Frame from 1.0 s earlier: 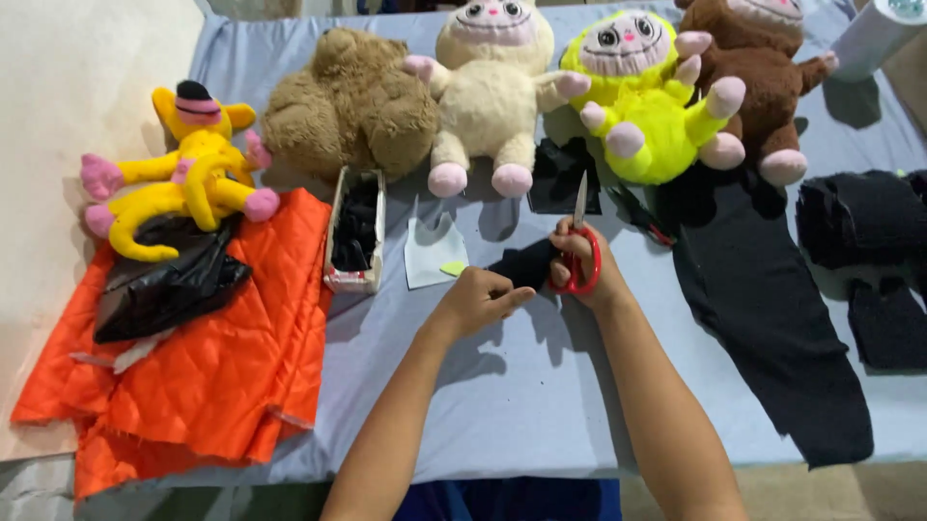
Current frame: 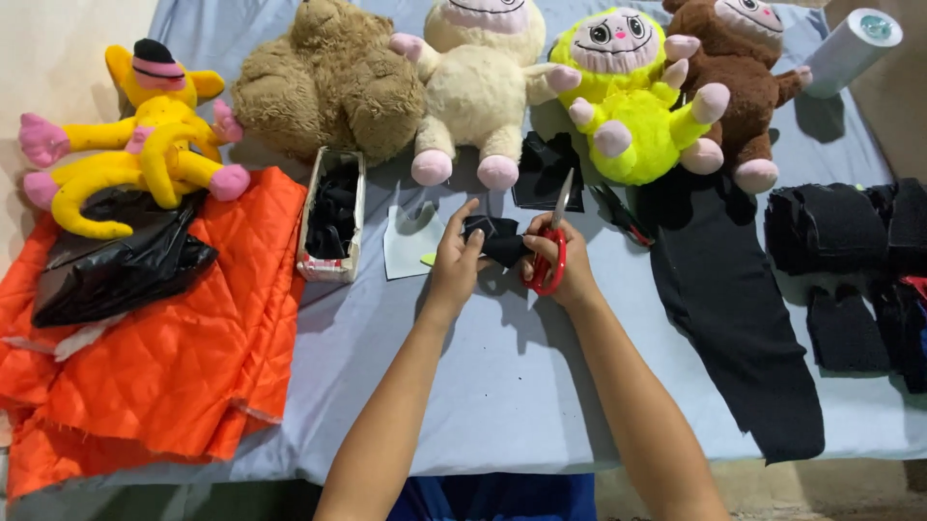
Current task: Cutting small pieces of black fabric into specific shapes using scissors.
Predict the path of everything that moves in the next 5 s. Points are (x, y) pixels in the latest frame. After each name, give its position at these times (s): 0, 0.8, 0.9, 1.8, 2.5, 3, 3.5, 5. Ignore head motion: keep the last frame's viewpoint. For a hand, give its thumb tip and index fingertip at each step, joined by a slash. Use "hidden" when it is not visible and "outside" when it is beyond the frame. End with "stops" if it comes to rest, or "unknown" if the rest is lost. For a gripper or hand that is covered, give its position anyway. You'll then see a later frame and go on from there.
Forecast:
red-handled scissors: (553, 236) (542, 250) (548, 248) (549, 240) (546, 236) (535, 229) (535, 234) (496, 265)
small black fabric piece: (497, 240) (485, 248) (486, 247) (496, 253) (497, 255) (473, 239) (482, 236) (444, 206)
left hand: (477, 232)/(473, 200) (489, 227)/(478, 234) (493, 227)/(475, 240) (471, 221)/(488, 239) (485, 238)/(503, 224) (467, 225)/(474, 212) (482, 232)/(488, 212) (468, 222)/(418, 170)
right hand: (524, 239)/(531, 228) (515, 253)/(517, 249) (516, 250)/(525, 245) (523, 240)/(526, 234) (515, 247)/(522, 229) (507, 248)/(531, 206) (522, 246)/(530, 219) (496, 281)/(477, 257)

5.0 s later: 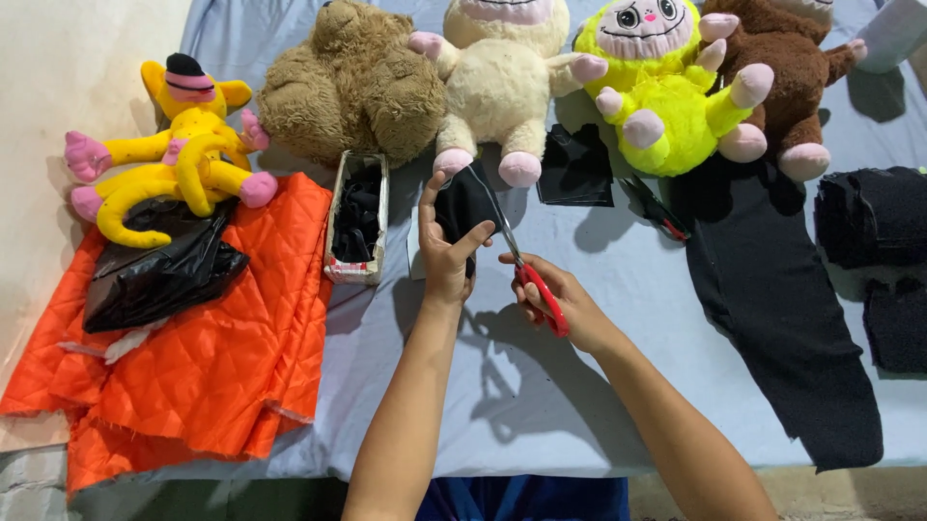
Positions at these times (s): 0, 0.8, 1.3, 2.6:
left hand: (491, 222)/(439, 172) (497, 225)/(436, 171) (499, 224)/(435, 169) (493, 228)/(421, 170)

